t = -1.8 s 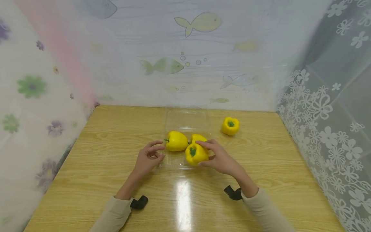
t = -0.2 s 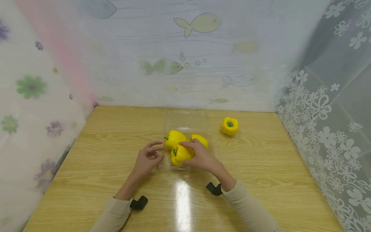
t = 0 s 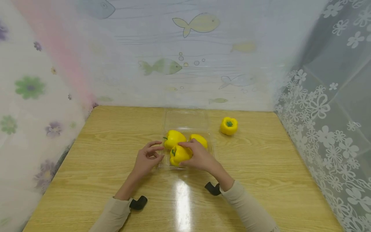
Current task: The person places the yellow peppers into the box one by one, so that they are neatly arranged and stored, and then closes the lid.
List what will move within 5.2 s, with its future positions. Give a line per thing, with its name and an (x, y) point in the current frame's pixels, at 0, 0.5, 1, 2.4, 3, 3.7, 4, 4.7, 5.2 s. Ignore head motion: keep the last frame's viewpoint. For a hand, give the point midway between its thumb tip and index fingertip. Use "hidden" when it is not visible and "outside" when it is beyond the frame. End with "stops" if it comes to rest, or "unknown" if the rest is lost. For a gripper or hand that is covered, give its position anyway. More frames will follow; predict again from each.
yellow bell pepper: (180, 155) (180, 156) (176, 157) (177, 162) stops
right hand: (177, 155) (176, 155) (176, 154) (230, 122) (233, 128) (229, 126) (227, 124) (231, 127) (231, 132)

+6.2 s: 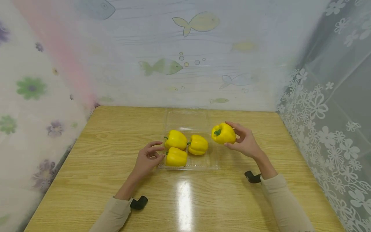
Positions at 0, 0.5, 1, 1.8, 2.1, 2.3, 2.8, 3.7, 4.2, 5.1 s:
yellow bell pepper: (223, 134) (221, 139) (214, 144) (204, 154) (202, 155) (200, 156) (198, 154) (200, 157) stops
right hand: (223, 133) (220, 139) (213, 144) (202, 153) (199, 155) (197, 155) stops

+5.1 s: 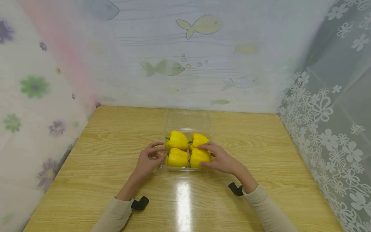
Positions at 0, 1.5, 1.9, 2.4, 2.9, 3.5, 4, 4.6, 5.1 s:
clear plastic box with hinged lid: (189, 142) (189, 142) (189, 142) (189, 142) (189, 141) (189, 140) (189, 136) stops
left hand: (165, 154) (150, 141) (158, 143) (161, 148) (163, 151) stops
right hand: (196, 156) (220, 137) (216, 131) (212, 124) (210, 123) (209, 123) (209, 120) (210, 118) (211, 116)

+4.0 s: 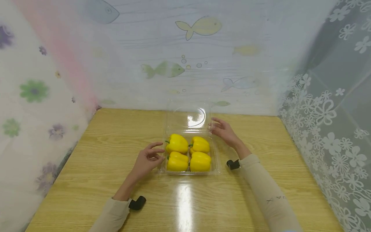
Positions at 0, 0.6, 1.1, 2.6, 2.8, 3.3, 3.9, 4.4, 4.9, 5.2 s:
clear plastic box with hinged lid: (189, 139) (189, 136) (189, 136) (189, 144) (189, 146) (189, 148) (188, 150) stops
left hand: (163, 155) (163, 154) (163, 155) (163, 154) (162, 153) (162, 154) (159, 152) (157, 151) (155, 152) (157, 157)
right hand: (210, 123) (210, 120) (212, 119) (215, 129) (217, 129) (216, 131) (217, 137) (218, 144) (218, 153) (217, 156)

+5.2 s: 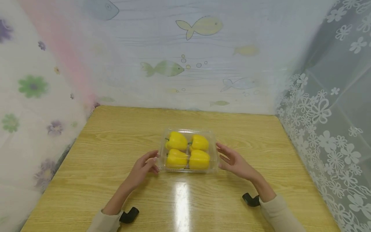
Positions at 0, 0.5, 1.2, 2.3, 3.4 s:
left hand: (156, 155) (158, 158) stops

